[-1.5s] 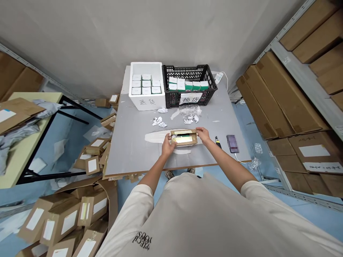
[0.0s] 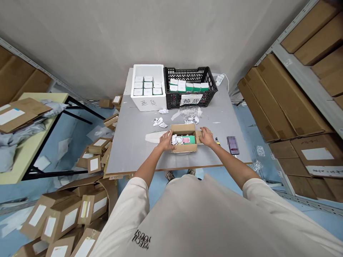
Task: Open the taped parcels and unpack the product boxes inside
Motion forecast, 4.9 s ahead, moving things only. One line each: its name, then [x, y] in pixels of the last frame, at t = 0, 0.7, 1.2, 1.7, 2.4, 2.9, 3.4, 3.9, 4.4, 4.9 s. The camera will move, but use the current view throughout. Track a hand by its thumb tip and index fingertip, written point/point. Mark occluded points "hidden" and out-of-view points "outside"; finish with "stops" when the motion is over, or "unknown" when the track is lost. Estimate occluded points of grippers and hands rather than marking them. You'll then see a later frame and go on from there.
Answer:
green and white product box: [189, 139] [189, 139] [189, 139] [189, 139] [184, 138] [183, 138] [178, 134] [185, 125] [213, 119] [210, 131]
right hand: [200, 137]/[200, 128] [177, 143]/[171, 137] [176, 138]/[178, 140] [177, 143]/[177, 141] [176, 142]/[175, 138] [177, 145]/[174, 136] [182, 139]/[180, 132] [188, 126]/[193, 121] [216, 118]/[223, 118] [210, 134]/[217, 132]

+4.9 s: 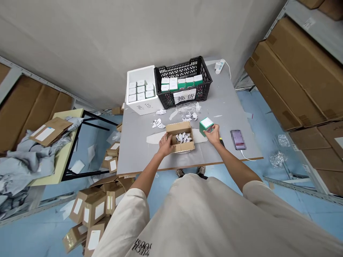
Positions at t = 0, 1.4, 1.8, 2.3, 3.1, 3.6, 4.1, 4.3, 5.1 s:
small brown cardboard parcel: [180, 138] [173, 134] [154, 133] [145, 135] stops
green and white product box: [206, 127] [206, 128] [206, 128] [206, 128] [205, 128] [201, 132] [192, 137] [194, 137] [196, 135]
left hand: [174, 146]/[172, 136] [165, 145]/[165, 138] [147, 144]/[146, 137] [145, 145]/[145, 137] [199, 137]/[199, 130] [195, 138]/[194, 128] [184, 147]/[183, 141] [188, 145]/[187, 138] [197, 138]/[194, 126]
right hand: [205, 131]/[213, 128] [182, 143]/[181, 136] [163, 140]/[162, 134] [157, 136]/[154, 132] [214, 126]/[211, 122] [210, 131]/[206, 128] [205, 140]/[201, 134] [204, 140]/[202, 133] [211, 138]/[209, 134]

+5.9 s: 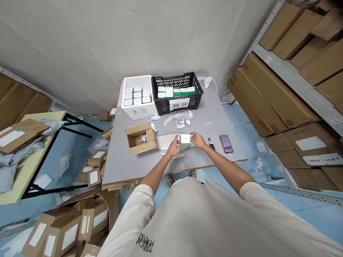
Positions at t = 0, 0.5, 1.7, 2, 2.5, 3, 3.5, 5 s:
green and white product box: [185, 141] [185, 141] [185, 141] [187, 141] [185, 143] [182, 143] [179, 144] [191, 138]
light blue bottle: hidden hidden hidden hidden [184, 140] [184, 140] [183, 138] [196, 130]
left hand: [181, 146]/[179, 135] [183, 147]/[183, 135] [184, 145]/[186, 135] [185, 146]/[188, 138] [184, 146]/[181, 143] [184, 147]/[182, 136] [182, 147]/[179, 130] [197, 139]/[193, 129]
right hand: [191, 139]/[189, 134] [187, 147]/[183, 137] [186, 141]/[184, 135] [193, 137]/[189, 134] [189, 139]/[187, 141] [185, 143]/[187, 140] [185, 140]/[186, 135] [203, 127]/[203, 120]

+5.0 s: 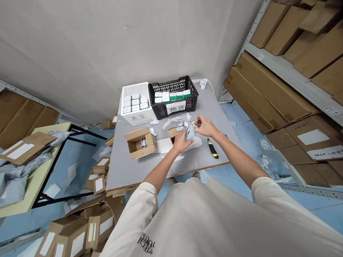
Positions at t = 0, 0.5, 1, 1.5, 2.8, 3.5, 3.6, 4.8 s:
light blue bottle: [191, 131] [191, 126] [189, 127] [188, 126] [188, 125] [185, 123] [185, 124] [182, 132]
left hand: [193, 140]/[189, 131] [194, 136]/[190, 131] [191, 134]/[187, 126] [191, 135]/[186, 125] [193, 134]/[188, 125] [186, 127]/[183, 123] [184, 124]/[184, 125] [185, 139]/[183, 126]
right hand: [197, 128]/[197, 121] [198, 127]/[199, 121] [193, 128]/[190, 122] [190, 127]/[193, 125] [190, 127]/[193, 126] [189, 126]/[189, 123] [189, 125]/[188, 123] [183, 129]/[180, 116]

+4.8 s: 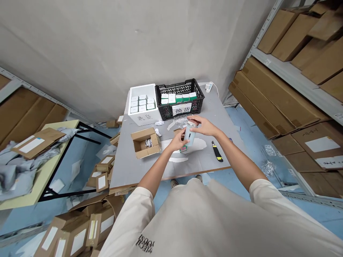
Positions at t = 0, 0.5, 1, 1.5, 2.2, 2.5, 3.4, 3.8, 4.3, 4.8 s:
light blue bottle: [189, 133] [188, 130] [182, 129] [182, 135] [182, 140] [181, 141] hidden hidden hidden hidden
left hand: [192, 141]/[189, 127] [184, 138]/[184, 127] [177, 145]/[178, 141] [176, 146]/[177, 143] [176, 145]/[178, 142] [176, 143]/[176, 139] [175, 142]/[178, 140] [180, 144]/[180, 141] stops
right hand: [191, 131]/[187, 118] [190, 129]/[189, 116] [184, 129]/[185, 117] [184, 135]/[184, 125] [184, 143]/[182, 136] [188, 137]/[187, 135] [189, 141]/[186, 136] [187, 143]/[186, 139] stops

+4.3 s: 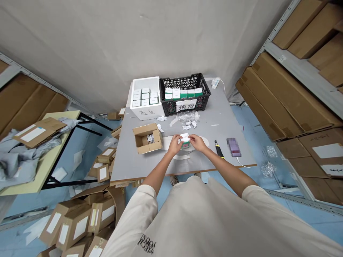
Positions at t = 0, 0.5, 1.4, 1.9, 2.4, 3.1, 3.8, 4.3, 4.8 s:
green and white product box: [185, 141] [185, 140] [185, 140] [185, 141] [187, 141] [174, 116] [141, 82] [140, 78] [144, 81]
left hand: [183, 142]/[183, 139] [182, 141]/[183, 138] [183, 142]/[183, 139] [182, 143]/[184, 140] [183, 147]/[186, 141] [172, 123]/[172, 115] [142, 97]/[142, 90] [145, 104]/[147, 99] [149, 106]/[150, 102]
right hand: [191, 141]/[188, 139] [191, 140]/[189, 139] [191, 140]/[188, 140] [190, 145]/[189, 142] [191, 144]/[188, 141] [176, 121]/[177, 116] [147, 87]/[145, 81] [145, 83]/[145, 78] [146, 86]/[147, 81]

